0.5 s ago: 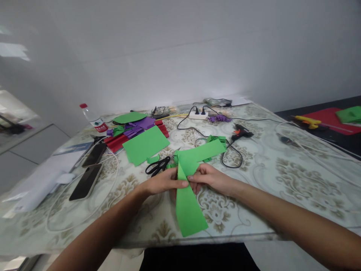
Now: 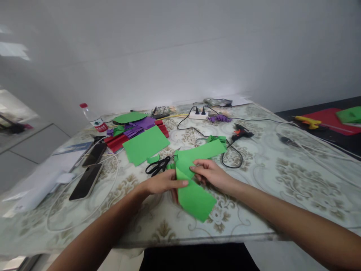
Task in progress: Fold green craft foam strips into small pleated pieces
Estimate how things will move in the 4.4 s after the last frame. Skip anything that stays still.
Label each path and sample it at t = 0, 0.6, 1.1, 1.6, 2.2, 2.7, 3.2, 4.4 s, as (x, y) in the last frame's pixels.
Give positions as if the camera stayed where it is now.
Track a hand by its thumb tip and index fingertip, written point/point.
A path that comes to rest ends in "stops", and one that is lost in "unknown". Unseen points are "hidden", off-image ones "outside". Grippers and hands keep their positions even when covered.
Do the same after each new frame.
long green craft foam strip: (191, 192) (169, 189) (168, 192) (166, 194) (168, 201) (169, 195) (170, 204) (170, 186)
left hand: (188, 182)/(193, 185) (177, 158)/(183, 189) (188, 175)/(188, 184) (188, 173)/(186, 180) (186, 171)/(189, 180) (188, 175)/(191, 186) (196, 188)/(191, 202) (190, 173)/(184, 175)
right hand: (188, 167)/(194, 172) (188, 170)/(194, 176) (188, 170)/(191, 177) (187, 173)/(184, 164) (185, 177)/(187, 174) (186, 177)/(189, 176) (184, 189)/(185, 187) (191, 166)/(190, 160)

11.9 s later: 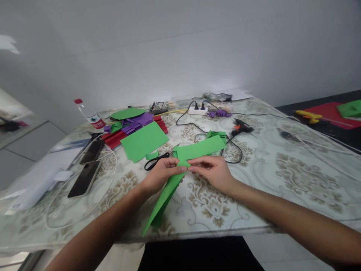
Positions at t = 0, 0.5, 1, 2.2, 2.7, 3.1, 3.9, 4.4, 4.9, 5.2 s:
right hand: (189, 168)/(188, 164) (189, 169)/(188, 165) (188, 170)/(188, 165) (189, 169)/(188, 165) (189, 169)/(188, 166) (188, 169)/(188, 165) (188, 169)/(188, 165) (188, 166)/(188, 174) stops

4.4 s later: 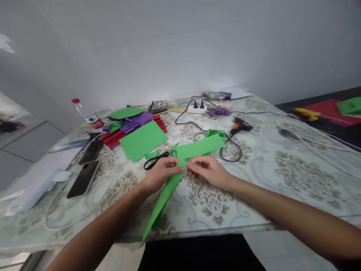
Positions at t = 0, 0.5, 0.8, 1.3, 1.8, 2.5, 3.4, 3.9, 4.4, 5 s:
left hand: (187, 169)/(183, 172) (187, 169)/(183, 172) (187, 170)/(182, 173) (184, 163)/(182, 170) (184, 162)/(181, 168) (183, 161)/(181, 167) (187, 167)/(182, 172) (187, 167)/(181, 173) (187, 167)/(182, 173) (183, 161)/(181, 168)

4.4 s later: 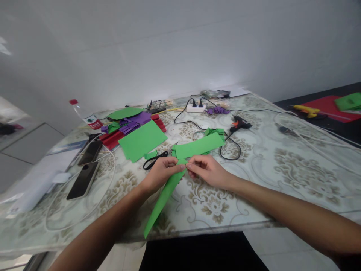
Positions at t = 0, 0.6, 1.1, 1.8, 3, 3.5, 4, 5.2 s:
long green craft foam strip: (165, 194) (166, 188) (166, 188) (165, 192) (167, 184) (169, 192) (169, 189) (188, 177)
left hand: (186, 166)/(181, 172) (182, 161)/(180, 168) (181, 159)/(179, 165) (182, 160)/(178, 165) (183, 160)/(180, 167) (187, 168)/(184, 174) (187, 166)/(185, 173) (178, 157)/(173, 149)

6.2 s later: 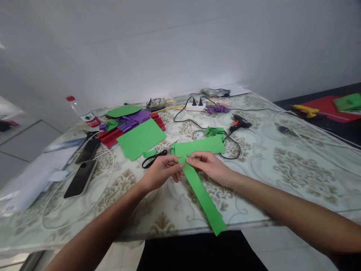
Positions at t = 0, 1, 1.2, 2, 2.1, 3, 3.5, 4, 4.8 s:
long green craft foam strip: (200, 191) (210, 192) stops
left hand: (187, 165)/(182, 171) (187, 170)/(186, 160) (186, 170)/(186, 160) (186, 170)/(186, 160) (186, 170)/(186, 161) (186, 169)/(187, 161) (186, 169)/(186, 161) (186, 169)/(187, 161) (182, 162)/(183, 164)

